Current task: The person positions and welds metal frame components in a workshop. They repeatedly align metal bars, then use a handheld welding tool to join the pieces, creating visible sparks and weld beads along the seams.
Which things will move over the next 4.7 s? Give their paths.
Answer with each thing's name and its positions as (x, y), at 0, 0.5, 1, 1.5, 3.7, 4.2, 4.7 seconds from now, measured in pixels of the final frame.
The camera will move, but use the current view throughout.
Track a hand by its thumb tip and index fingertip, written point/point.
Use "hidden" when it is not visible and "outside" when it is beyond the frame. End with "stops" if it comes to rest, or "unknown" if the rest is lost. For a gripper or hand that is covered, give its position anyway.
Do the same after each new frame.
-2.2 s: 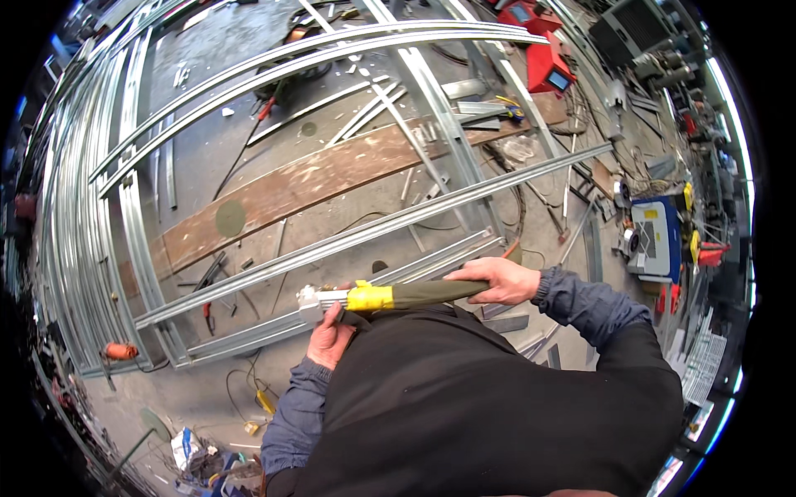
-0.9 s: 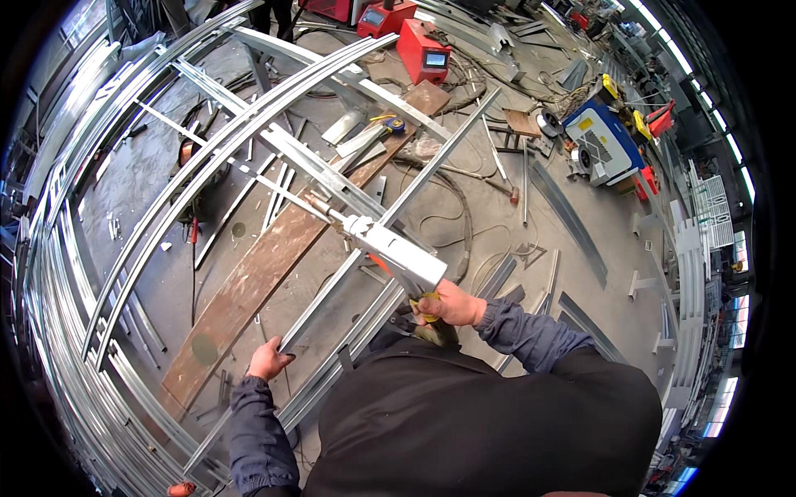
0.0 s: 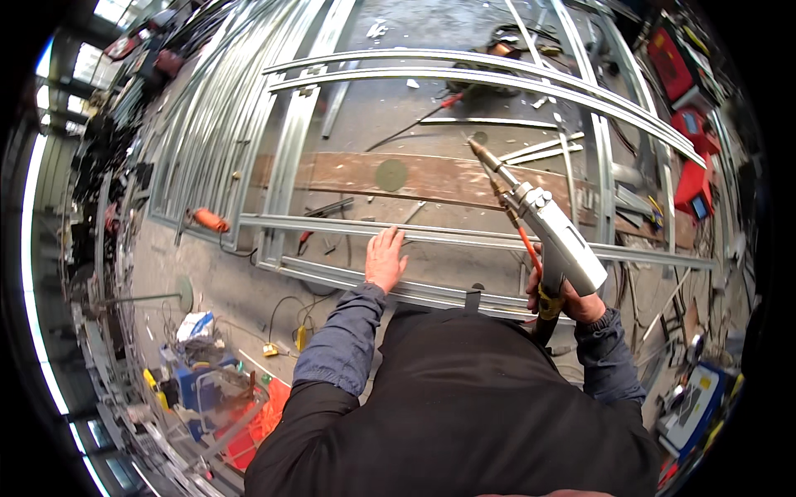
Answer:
handheld laser welding gun: (556, 242) (349, 179) (250, 242) (262, 248) stops
long galvanized steel rail: (479, 239) (435, 234) (437, 243) (421, 233) (409, 233) (412, 235) (415, 236)
left hand: (406, 257)/(400, 230) (348, 237)/(337, 216) (347, 237)/(345, 221) (359, 237)/(350, 219) (351, 239)/(342, 222) stops
right hand: (558, 283)/(531, 254) (352, 208)/(355, 204) (258, 254)/(262, 234) (267, 260)/(276, 242) (269, 260)/(281, 245) stops

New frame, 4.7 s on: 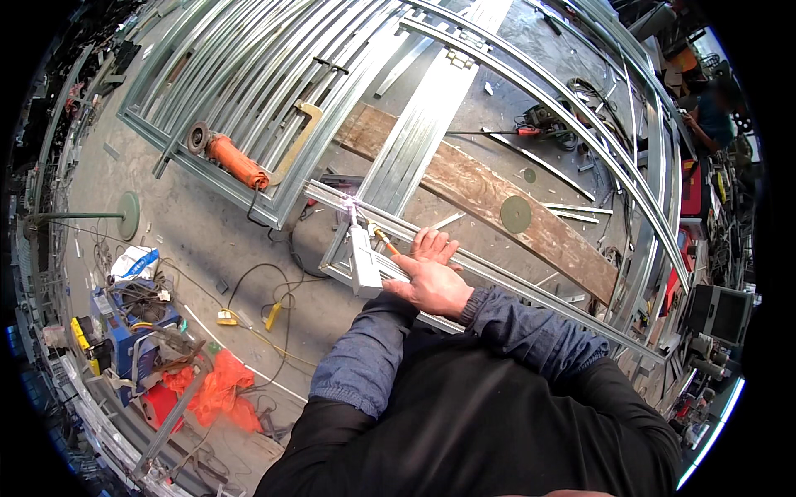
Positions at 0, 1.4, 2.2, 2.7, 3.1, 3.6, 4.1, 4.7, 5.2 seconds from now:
handheld laser welding gun: (364, 261) (416, 201) (416, 200) (420, 202) (421, 204) (511, 221) (515, 318) (520, 341) (509, 339)
long galvanized steel rail: (504, 278) (490, 280) (488, 280) (491, 282) (493, 283) (497, 284) (550, 306) stops
left hand: (460, 273)/(452, 243) (464, 288)/(462, 263) (463, 286)/(463, 260) (460, 285)/(464, 258) (458, 286)/(462, 259) (459, 280)/(459, 252) (532, 313)/(538, 290) (531, 310)/(539, 288) (542, 313)/(547, 292)
right hand: (388, 286)/(398, 263) (438, 204)/(430, 229) (437, 201)/(439, 235) (442, 203)/(447, 240) (443, 206)/(446, 238) (536, 240)/(505, 265) (535, 341)/(523, 315) (539, 363)/(531, 339) (527, 362)/(525, 337)

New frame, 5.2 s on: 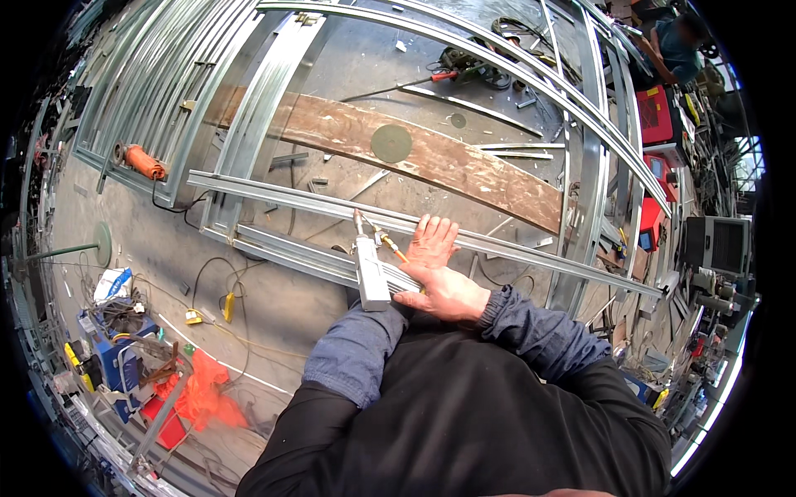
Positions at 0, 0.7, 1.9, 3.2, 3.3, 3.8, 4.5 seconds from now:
handheld laser welding gun: (372, 273) (374, 274) (381, 277) (408, 272) (405, 278) (404, 278) (441, 220)
left hand: (455, 248)/(453, 222) (454, 247)/(453, 221) (453, 248)/(454, 221) (455, 263)/(459, 230) (455, 265)/(459, 232) (454, 263)/(458, 231) (448, 273)/(445, 248)
right hand: (401, 300)/(402, 271) (401, 300)/(405, 272) (408, 302)/(410, 272) (440, 292)/(432, 265) (437, 295)/(431, 269) (434, 296)/(425, 268) (472, 230)/(464, 252)

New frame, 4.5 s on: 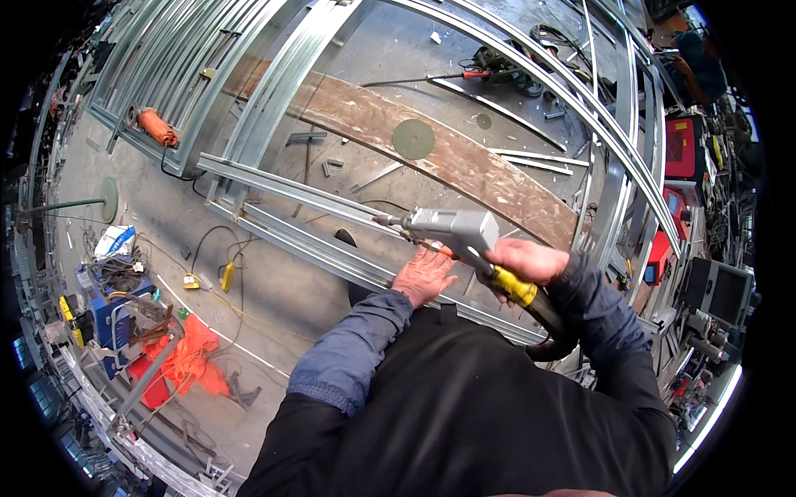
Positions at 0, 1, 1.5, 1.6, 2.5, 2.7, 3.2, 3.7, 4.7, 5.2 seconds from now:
handheld laser welding gun: (455, 234) (442, 204) (446, 206) (447, 206) (551, 242) (569, 309) (558, 352) (544, 339) stops
long galvanized steel rail: (485, 262) (474, 268) (475, 269) (475, 270) (483, 263) (490, 262) (523, 272) stops
left hand: (452, 281)/(453, 255) (450, 284)/(454, 254) (449, 283)/(455, 251) (449, 282)/(455, 250) (441, 277)/(449, 242) (440, 273)/(449, 239) (489, 272)/(494, 245) (496, 274)/(500, 252) stops
right hand: (485, 250)/(473, 269) (470, 205)/(463, 243) (474, 208)/(466, 244) (474, 209)/(467, 244) (573, 271)/(542, 283) (570, 335)/(557, 324) (564, 377)/(567, 352) (558, 360)/(555, 337) stops

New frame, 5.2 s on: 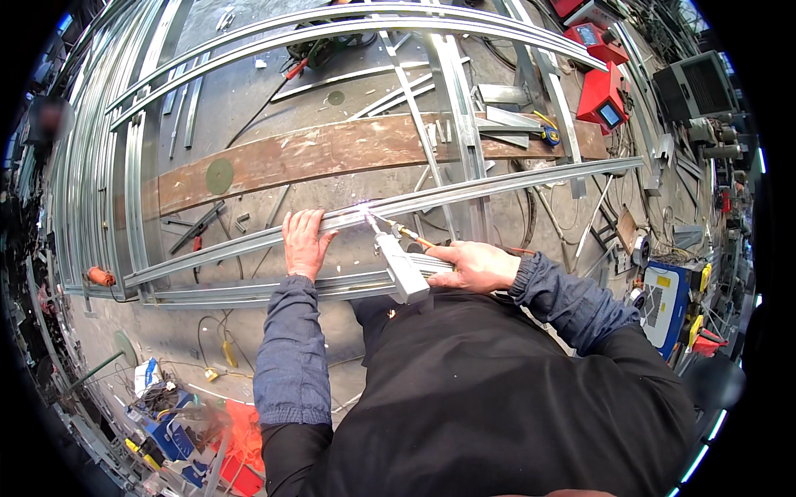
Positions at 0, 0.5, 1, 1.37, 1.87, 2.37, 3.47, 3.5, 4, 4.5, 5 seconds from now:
handheld laser welding gun: (403, 267) (405, 266) (408, 266) (407, 268) (529, 242) (559, 210) (408, 168) (409, 168) (410, 168) (413, 169) (418, 175)
long galvanized steel rail: (366, 211) (367, 210) (369, 210) (367, 209) (398, 200) (385, 200) (358, 225) stops
left hand: (338, 232)/(322, 210) (337, 233)/(320, 211) (337, 233)/(320, 211) (335, 232)/(320, 211) (328, 231)/(317, 210) (330, 229)/(318, 208) (329, 243)/(314, 220) (329, 243)/(314, 220) (326, 246)/(312, 222) stops
right hand: (432, 283)/(430, 253) (435, 282)/(434, 252) (438, 282)/(437, 254) (440, 284)/(435, 254) (544, 276)/(527, 252) (585, 246)/(570, 249) (426, 155)/(456, 182) (426, 155)/(455, 182) (430, 157)/(453, 184) (434, 159)/(456, 183) (441, 166)/(459, 190)

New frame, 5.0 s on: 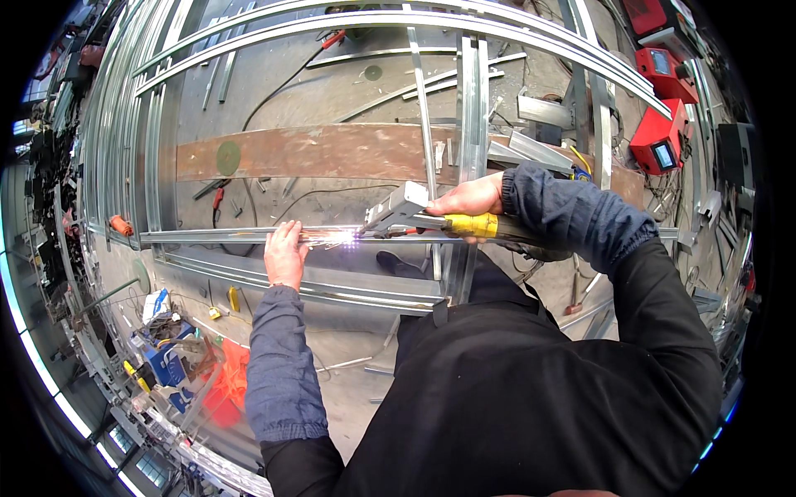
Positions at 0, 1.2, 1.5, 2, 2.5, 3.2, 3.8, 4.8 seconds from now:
handheld laser welding gun: (400, 210) (560, 306) (560, 300) (552, 297) (550, 296) (555, 296) stops
long galvanized steel rail: (345, 235) (417, 232) (426, 229) (428, 230) stops
left hand: (307, 248)/(298, 223) (504, 243)/(509, 216) (502, 237)/(507, 215) stops
right hand: (425, 208)/(442, 233) (572, 332)/(571, 303) (575, 323)/(570, 298) stops

